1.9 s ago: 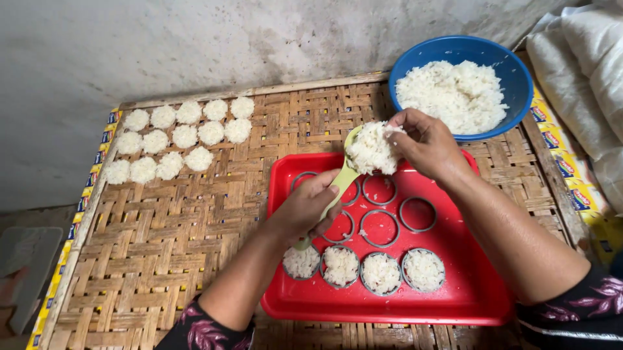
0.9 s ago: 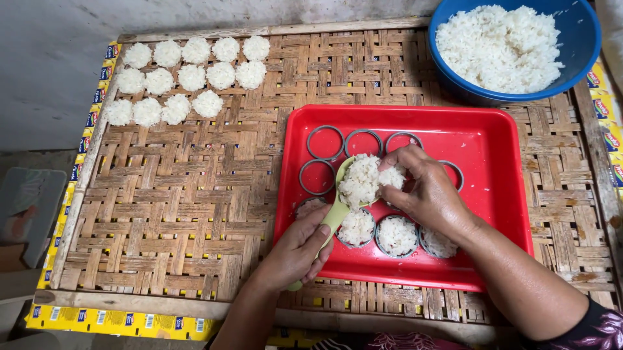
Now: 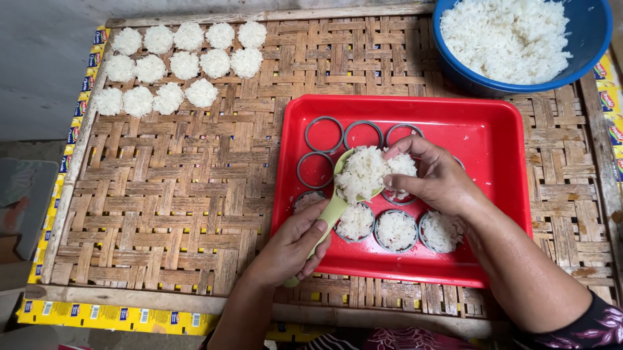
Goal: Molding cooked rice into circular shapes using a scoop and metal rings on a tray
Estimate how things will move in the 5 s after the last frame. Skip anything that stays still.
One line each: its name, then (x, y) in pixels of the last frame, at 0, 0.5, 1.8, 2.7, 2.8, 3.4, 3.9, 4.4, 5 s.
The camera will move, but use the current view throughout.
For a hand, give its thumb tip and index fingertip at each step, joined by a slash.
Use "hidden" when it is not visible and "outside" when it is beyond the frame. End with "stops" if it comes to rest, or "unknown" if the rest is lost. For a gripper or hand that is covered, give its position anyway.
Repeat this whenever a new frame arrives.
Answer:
light green plastic rice scoop: (338, 204) (332, 197) (327, 195) (333, 199) (337, 204) (338, 205) (336, 204) (325, 200) (315, 178)
clump of cooked rice: (400, 171) (405, 174) (398, 187) stops
clump of cooked rice: hidden hidden hidden hidden hidden (374, 172) (383, 157) (383, 147) (387, 138)
left hand: (324, 226)/(338, 202) (314, 219)/(329, 198) (310, 216)/(326, 195) (315, 220)/(330, 199) (323, 226)/(340, 203) (323, 229)/(340, 204) (320, 228)/(338, 205) (309, 228)/(324, 200) (294, 202)/(313, 182)
right hand: (390, 186)/(386, 161) (407, 176)/(393, 168) (414, 195)/(413, 176) (390, 192)/(396, 150) (387, 198)/(369, 131) (389, 186)/(369, 164) (390, 174)/(383, 148) (390, 144)/(389, 124) (389, 137)/(383, 119)

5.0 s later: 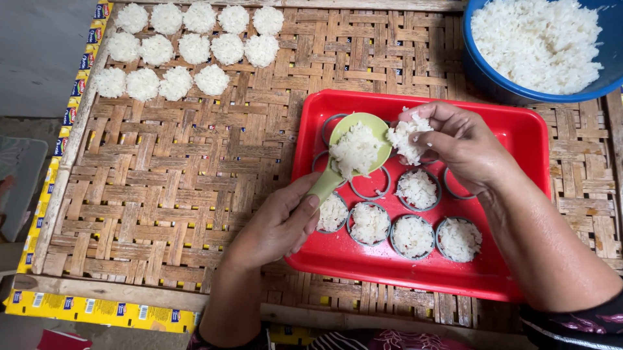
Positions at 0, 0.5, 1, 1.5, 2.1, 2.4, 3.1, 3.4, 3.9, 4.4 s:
light green plastic rice scoop: (333, 175) (320, 171) (312, 170) stops
clump of cooked rice: (410, 138) (376, 169) (363, 180) stops
left hand: (311, 199)/(329, 179) (299, 195)/(318, 176) (292, 192)/(311, 174) (293, 193)/(312, 176) (292, 194)/(311, 177) (294, 197)/(311, 176) (295, 196)/(312, 174) (296, 197)/(313, 174) (292, 195)/(312, 176) (292, 193)/(311, 175)
right hand: (412, 137)/(406, 118) (399, 179)/(373, 161) (384, 187)/(377, 167) (384, 172)/(378, 172) (369, 188)/(374, 170) (379, 171)/(378, 165) (384, 172)/(385, 165) (403, 195)/(391, 164) (387, 179)/(386, 163) (367, 184)/(369, 162)

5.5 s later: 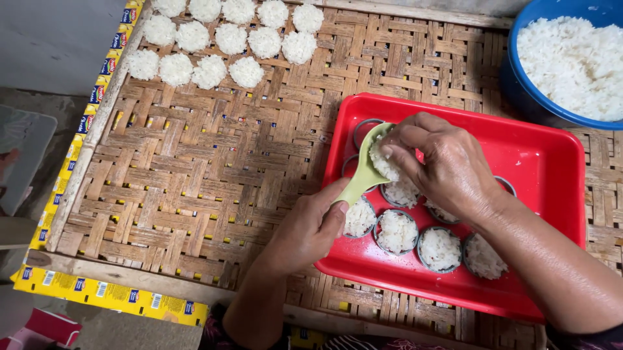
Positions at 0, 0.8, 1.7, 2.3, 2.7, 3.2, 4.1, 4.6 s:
light green plastic rice scoop: (362, 179) (356, 168) (338, 158) (328, 153) (330, 155) (332, 156) stops
clump of cooked rice: (386, 156) (379, 137) (421, 110) (362, 167) (361, 173) (361, 174) (358, 176) (364, 175)
left hand: (343, 211)/(357, 187) (330, 199)/(346, 179) (319, 194)/(333, 166) (308, 184)/(320, 163) (310, 186)/(322, 164) (311, 187)/(322, 165) (311, 186)/(324, 166) (317, 189)/(330, 166)
right hand: (390, 151)/(390, 146) (381, 155)/(392, 130) (422, 123)/(418, 105) (388, 181)/(378, 170) (378, 171)/(369, 162) (375, 169)/(366, 165) (362, 178)/(365, 166) (377, 166)/(376, 161)

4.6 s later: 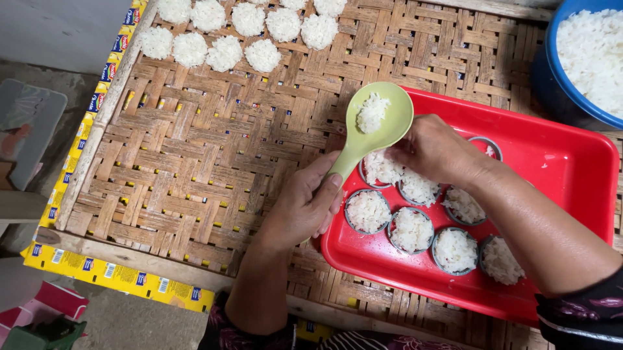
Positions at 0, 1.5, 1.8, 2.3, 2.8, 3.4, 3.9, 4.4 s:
light green plastic rice scoop: (354, 148) (354, 149) (355, 149) (355, 149) (359, 145) (438, 143) outside (604, 1)
left hand: (334, 179)/(348, 156) (337, 177)/(348, 156) (338, 178)/(349, 157) (337, 178)/(349, 155) (343, 180)/(358, 156) (412, 176)/(428, 156) (551, 36)/(577, 5) (563, 32)/(547, 34)
right hand: (397, 159)/(395, 154) (399, 185)/(393, 182) (396, 162)/(392, 157) (396, 165)/(376, 164) (415, 132)/(431, 132) (481, 128)/(483, 109) outside outside

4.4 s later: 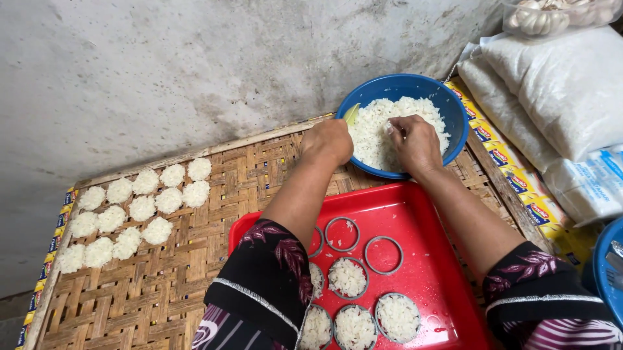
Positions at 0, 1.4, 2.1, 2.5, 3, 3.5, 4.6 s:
light green plastic rice scoop: (349, 118) (365, 150) (367, 150) (364, 147) (364, 148) (357, 151) (229, 266)
left hand: (339, 140)/(337, 142) (355, 158)/(359, 151) (354, 160)/(360, 151) (353, 156)/(358, 148) (355, 157)/(357, 147) (348, 162)/(352, 153) (217, 289)/(231, 268)
right hand: (393, 132)/(391, 125) (391, 134)/(380, 128) (408, 107)/(399, 95) (421, 124)/(418, 118) (414, 114)/(403, 112) (376, 120)/(392, 116) (252, 242)/(251, 218)

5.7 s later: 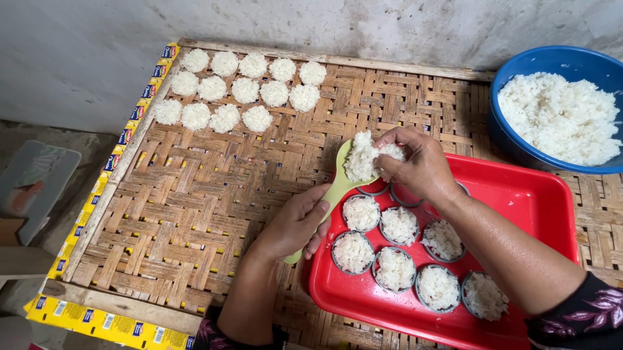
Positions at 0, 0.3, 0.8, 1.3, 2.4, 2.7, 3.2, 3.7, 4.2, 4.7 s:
light green plastic rice scoop: (340, 186) (337, 184) (330, 178) (332, 180) (331, 183) (332, 184) (349, 192) (364, 192) (368, 193) (369, 193)
clump of cooked rice: (390, 157) (390, 155) (392, 158) (375, 178) (372, 183) (371, 188) hidden hidden hidden hidden
clump of cooked rice: hidden hidden hidden hidden hidden hidden hidden (393, 160) (410, 164) (431, 170)
left hand: (324, 204)/(333, 189) (322, 202)/(331, 189) (313, 199)/(323, 184) (315, 201)/(326, 188) (316, 203)/(325, 190) (316, 204)/(325, 191) (335, 211)/(344, 193) (344, 217)/(355, 201) stops
right hand: (378, 163)/(378, 149) (383, 158)/(383, 146) (386, 169)/(379, 156) (389, 183)/(384, 168) (390, 182)/(386, 174) (384, 184)/(381, 179) (359, 176)/(388, 140) (399, 170)/(395, 154) (408, 178)/(410, 156) (428, 166)/(430, 146)

